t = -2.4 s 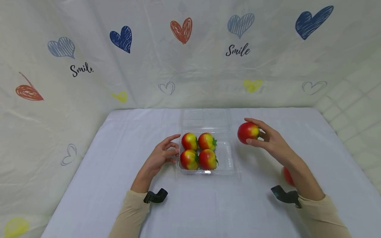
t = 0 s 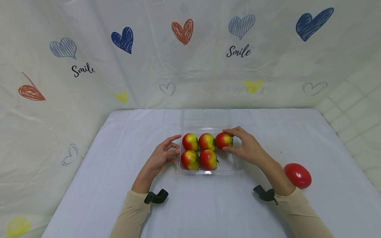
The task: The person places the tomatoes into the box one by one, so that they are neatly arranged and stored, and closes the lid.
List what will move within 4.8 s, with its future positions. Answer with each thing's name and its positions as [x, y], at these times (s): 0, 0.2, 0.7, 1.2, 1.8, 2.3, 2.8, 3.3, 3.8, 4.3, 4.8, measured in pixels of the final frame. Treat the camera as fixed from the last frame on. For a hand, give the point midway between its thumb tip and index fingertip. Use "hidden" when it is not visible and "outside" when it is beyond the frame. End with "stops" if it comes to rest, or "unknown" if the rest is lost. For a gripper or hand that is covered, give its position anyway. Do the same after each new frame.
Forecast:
right hand: [229, 141] [229, 142] [230, 141] [234, 138] [251, 131] [266, 131] [277, 139] [287, 147] [295, 156] [301, 168] [301, 173]

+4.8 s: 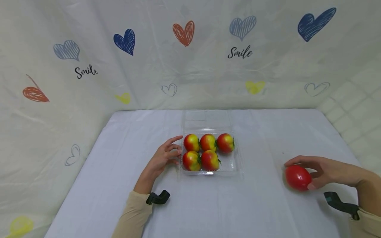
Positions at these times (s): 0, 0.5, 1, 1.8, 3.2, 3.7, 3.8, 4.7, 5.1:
red and yellow tomato: [298, 177] [294, 168] [291, 161] [282, 151] [259, 143] [251, 144] [251, 144] [239, 149] [233, 153]
right hand: [303, 174] [300, 166] [295, 160] [281, 153] [264, 141] [255, 142] [255, 142] [243, 148] [238, 152]

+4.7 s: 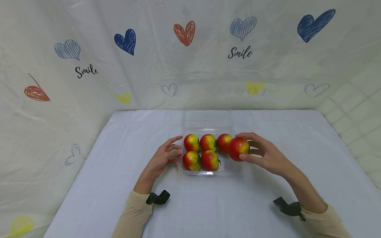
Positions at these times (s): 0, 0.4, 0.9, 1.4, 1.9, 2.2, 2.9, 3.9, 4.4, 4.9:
red and yellow tomato: [239, 149] [233, 153] [229, 157] stops
right hand: [243, 148] [238, 152] [234, 156] [233, 160] [234, 160] [240, 146] [248, 131] [242, 128] [242, 127] [245, 123]

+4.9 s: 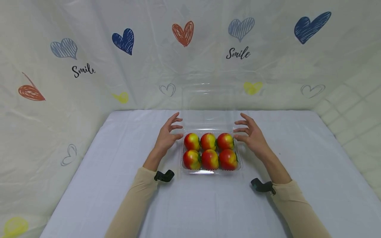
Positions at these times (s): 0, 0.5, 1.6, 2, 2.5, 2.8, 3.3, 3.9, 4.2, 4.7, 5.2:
red and yellow tomato: [225, 141] [225, 141] [225, 141] [225, 141] [225, 141] [225, 141] [226, 132] [225, 129] [225, 127] stops
red and yellow tomato: [228, 159] [228, 159] [228, 159] [228, 159] [228, 159] [228, 159] [228, 147] [227, 143] [227, 142] stops
clear plastic clamshell box: [210, 150] [210, 150] [211, 147] [211, 147] [211, 147] [211, 147] [211, 137] [210, 134] stops
left hand: [186, 123] [187, 123] [186, 113] [187, 108] [186, 105] [186, 104] [185, 110] [186, 123] [186, 126] [187, 134] [187, 138]
right hand: [243, 124] [243, 120] [244, 117] [246, 115] [253, 106] [253, 105] [252, 111] [251, 125] [250, 128] [249, 133] [248, 135]

